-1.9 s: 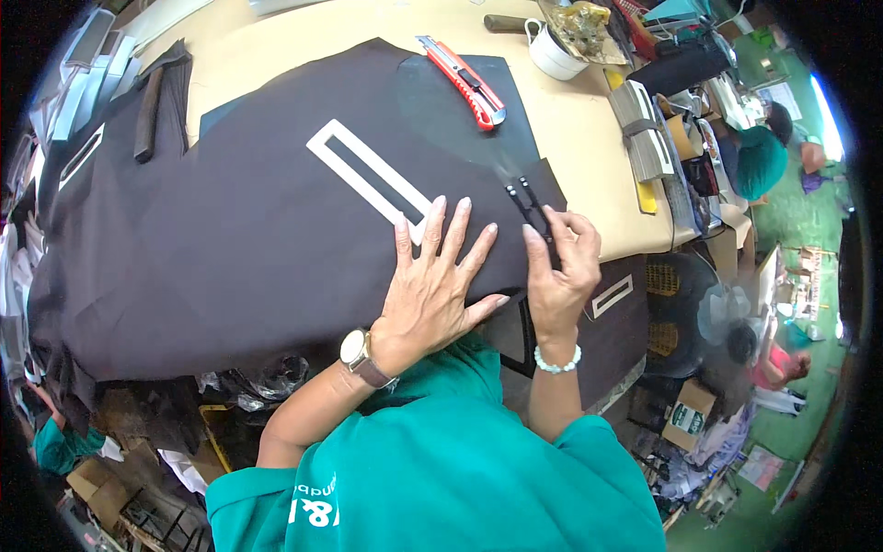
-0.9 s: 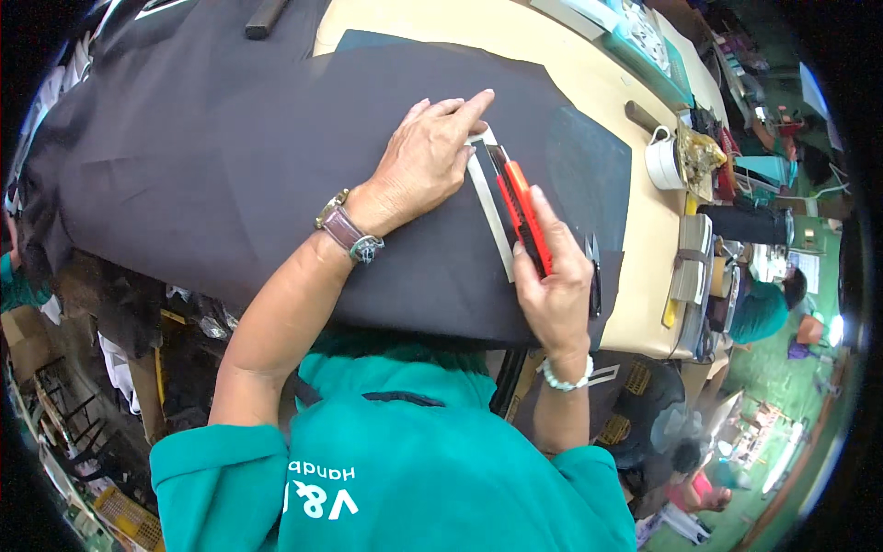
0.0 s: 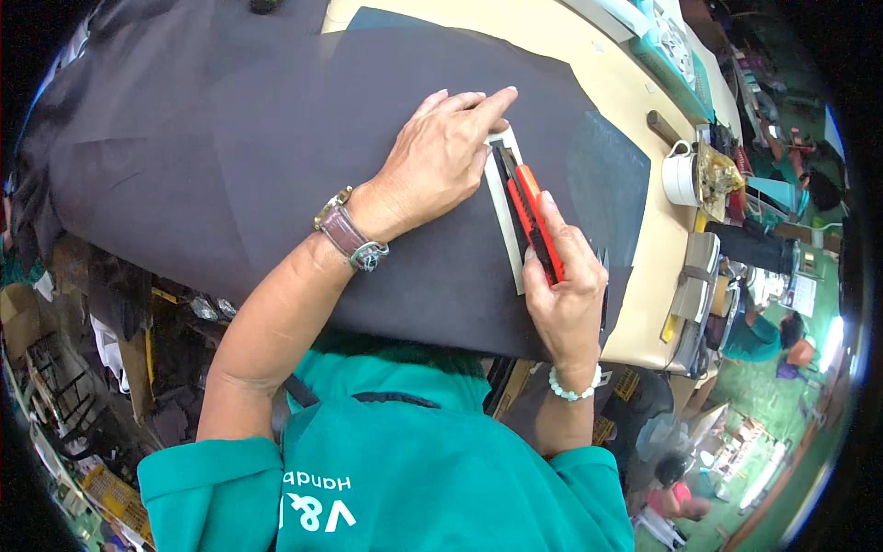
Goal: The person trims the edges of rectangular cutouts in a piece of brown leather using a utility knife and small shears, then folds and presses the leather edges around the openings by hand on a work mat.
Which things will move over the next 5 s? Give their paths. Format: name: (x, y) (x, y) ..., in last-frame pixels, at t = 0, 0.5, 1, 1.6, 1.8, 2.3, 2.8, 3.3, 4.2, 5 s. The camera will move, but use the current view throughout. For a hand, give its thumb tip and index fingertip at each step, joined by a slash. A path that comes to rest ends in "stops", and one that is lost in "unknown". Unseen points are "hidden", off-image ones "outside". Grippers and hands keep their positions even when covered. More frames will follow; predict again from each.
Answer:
brown leather piece with rectangular cutout: (331, 159) (331, 159) (331, 159) (331, 159) (331, 159) (370, 179) (370, 211) (391, 268) (350, 250) (344, 283)
red utility knife: (533, 218) (546, 175) (548, 223) (565, 306) (607, 296) (645, 202) (641, 224) stops
small black shears: (604, 283) (604, 283) (604, 283) (604, 283) (604, 283) (604, 283) (623, 274) (526, 289) (555, 295) (536, 307)
left hand: (484, 143)/(519, 89) (487, 144)/(516, 90) (482, 141)/(510, 91) (484, 137)/(502, 82) (415, 63)/(388, 2) (337, 30)/(329, 31) (378, 98)/(380, 106) (483, 195)/(471, 189) (530, 246)/(534, 231) (534, 253)/(534, 239)
right hand: (540, 252)/(546, 190) (564, 194)/(550, 160) (571, 249)/(559, 198) (579, 349)/(569, 290) (606, 310)/(611, 267) (614, 239)/(652, 226) (608, 276)/(611, 260) (542, 282)/(517, 253) (573, 286)/(563, 279) (549, 313)/(541, 309)

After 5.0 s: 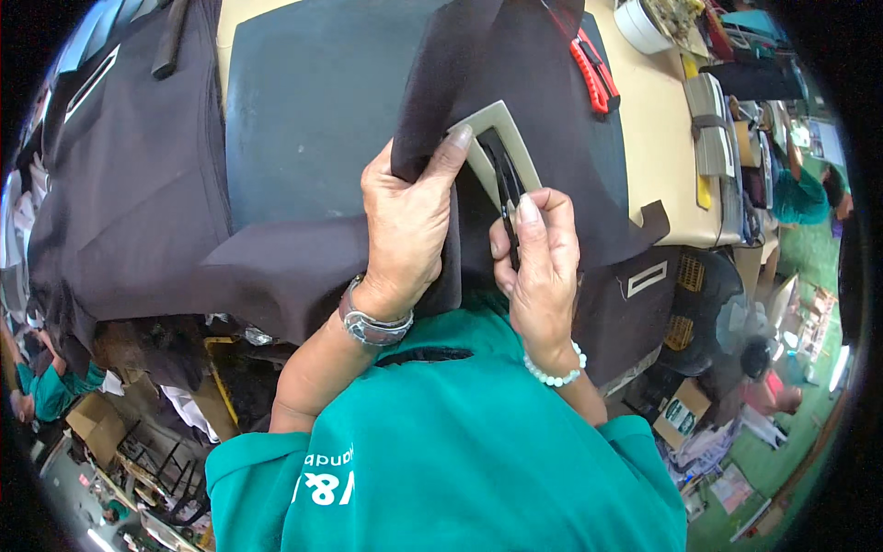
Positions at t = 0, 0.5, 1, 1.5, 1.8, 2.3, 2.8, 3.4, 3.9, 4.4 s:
brown leather piece with rectangular cutout: (345, 255) (352, 260) (350, 250) (360, 245) (359, 246) (362, 244) (427, 281) (421, 185) (338, 181) (334, 271)
small black shears: (508, 200) (524, 211) (572, 225) (548, 232) (539, 223) (574, 201) (545, 163) (595, 178) (579, 198) (609, 304)
left hand: (463, 139)/(463, 127) (479, 158)/(478, 139) (478, 148)/(479, 135) (498, 165)/(505, 151) (498, 171)/(505, 153) (495, 166)/(504, 154) (475, 182)/(485, 165) (462, 76)/(482, 62) (220, 90)/(190, 73) (324, 275)/(364, 222)
right hand: (525, 201)/(520, 202) (538, 197)/(538, 199) (581, 211)/(571, 167) (550, 206)/(534, 175) (540, 196)/(532, 174) (551, 191)/(545, 152) (532, 173)/(535, 151) (608, 187)/(553, 136) (534, 223)/(543, 203) (560, 296)/(569, 243)

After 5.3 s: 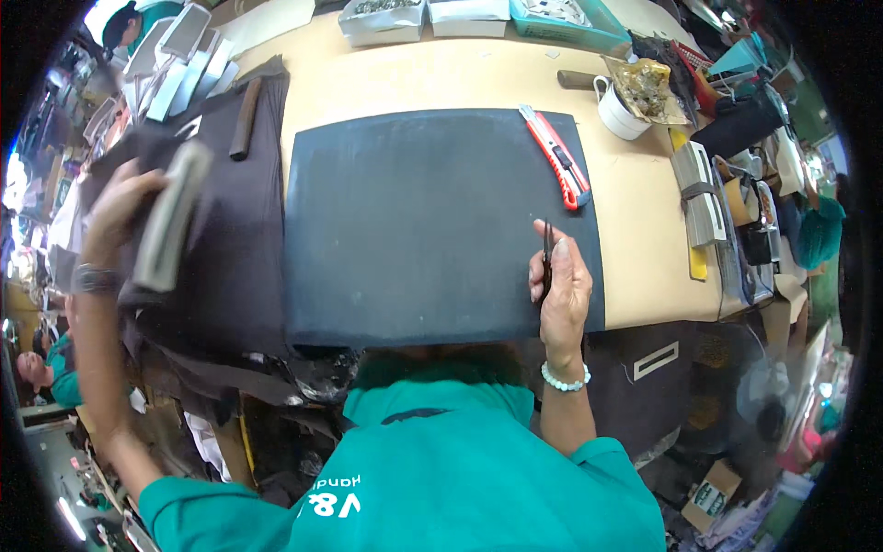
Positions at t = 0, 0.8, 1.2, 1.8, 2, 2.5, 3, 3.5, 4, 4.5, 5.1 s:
brown leather piece with rectangular cutout: (166, 235) (321, 278) (322, 278) (324, 276) (332, 274) (349, 289) (343, 275) (345, 267) (361, 247) (354, 249) (337, 255)
small black shears: (548, 258) (463, 288) (453, 278) (441, 274) (451, 310) (456, 305) (467, 298) (537, 279) (764, 196) (742, 187) (554, 222)
left hand: (154, 180)/(148, 176) (402, 234)/(399, 217) (407, 247)/(410, 236) (407, 250)/(410, 240) (402, 245)/(408, 239) (422, 266)/(427, 262) (427, 257)/(429, 246) (400, 254)/(405, 246) (387, 257)/(396, 249) (384, 258)/(396, 251) (401, 256)/(407, 247)
right hand: (561, 240)/(534, 226) (470, 267)/(470, 269) (457, 255)/(467, 257) (449, 265)/(460, 265) (465, 283)/(462, 281) (476, 283)/(474, 278) (477, 277)/(486, 275) (543, 295)/(539, 256) (767, 199)/(766, 196) (745, 187)/(746, 186) (564, 254)/(567, 247)

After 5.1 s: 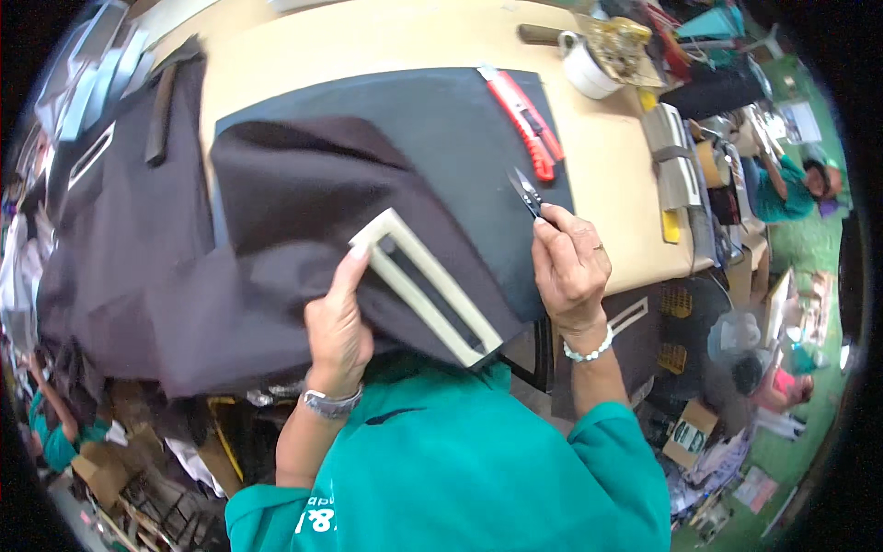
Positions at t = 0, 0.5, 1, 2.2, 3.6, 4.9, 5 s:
brown leather piece with rectangular cutout: (283, 262) (280, 288) (280, 300) (257, 277) (276, 340) (213, 316) (219, 316)
left hand: (356, 253)/(360, 239) (389, 269)/(384, 241) (374, 270)/(384, 243) (401, 289)/(412, 261) (327, 283)/(318, 270) (335, 344)/(302, 274) (353, 364)/(314, 306)
right hand: (540, 231)/(544, 224) (435, 276)/(415, 257) (400, 205)/(405, 191) (441, 282)/(432, 269) (411, 280)/(404, 213) (314, 243)/(276, 143) (274, 210)/(230, 130)

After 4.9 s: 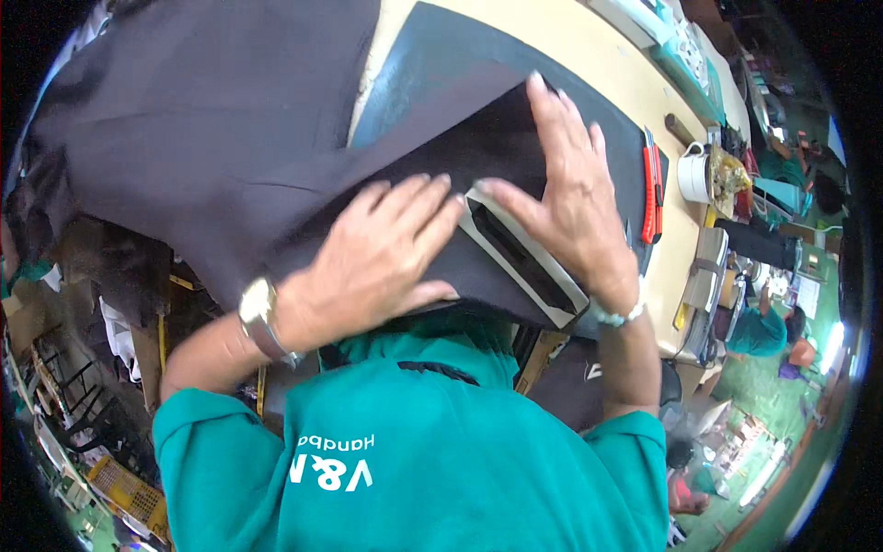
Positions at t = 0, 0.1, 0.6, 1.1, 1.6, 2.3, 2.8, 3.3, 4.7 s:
brown leather piece with rectangular cutout: (310, 193) (329, 198) (353, 132) (403, 56) (451, 86) (444, 97) (437, 110) (419, 173) (439, 147)
left hand: (440, 289)/(460, 207) (451, 318)/(466, 246) (434, 255)/(438, 208) (387, 6)/(418, 9) (518, 8)/outside unknown
right hand: (482, 185)/(527, 81) (470, 131)/(495, 32) (621, 40)/(632, 13) (699, 56)/(695, 48) (722, 76)/(714, 67) unknown

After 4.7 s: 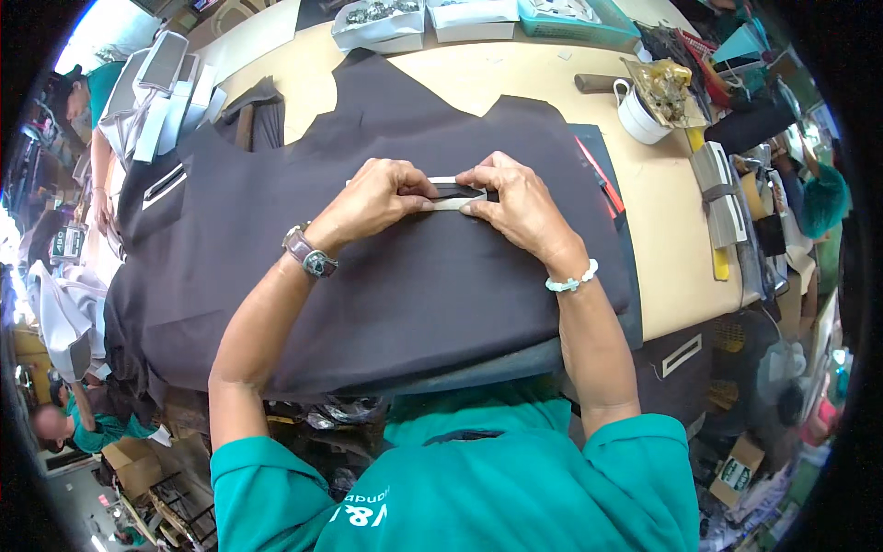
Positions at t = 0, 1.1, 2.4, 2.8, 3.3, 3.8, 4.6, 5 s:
brown leather piece with rectangular cutout: (373, 269) (355, 276) (323, 287) (337, 270) (316, 278) (180, 445) (180, 441) (204, 292)
left hand: (431, 204)/(434, 193) (383, 211)/(376, 202) (358, 220)/(335, 192) (308, 201)/(287, 185) (220, 219)/(217, 207) (161, 435)/(164, 430) (81, 447)/(72, 442) (87, 264)/(87, 262)
right hand: (469, 206)/(469, 185) (437, 193)/(454, 144) (366, 208)/(375, 152) (427, 108)/(426, 105) (394, 212)/(415, 146) (215, 484)/(201, 470) (211, 439)/(162, 383) (225, 132)/(234, 89)

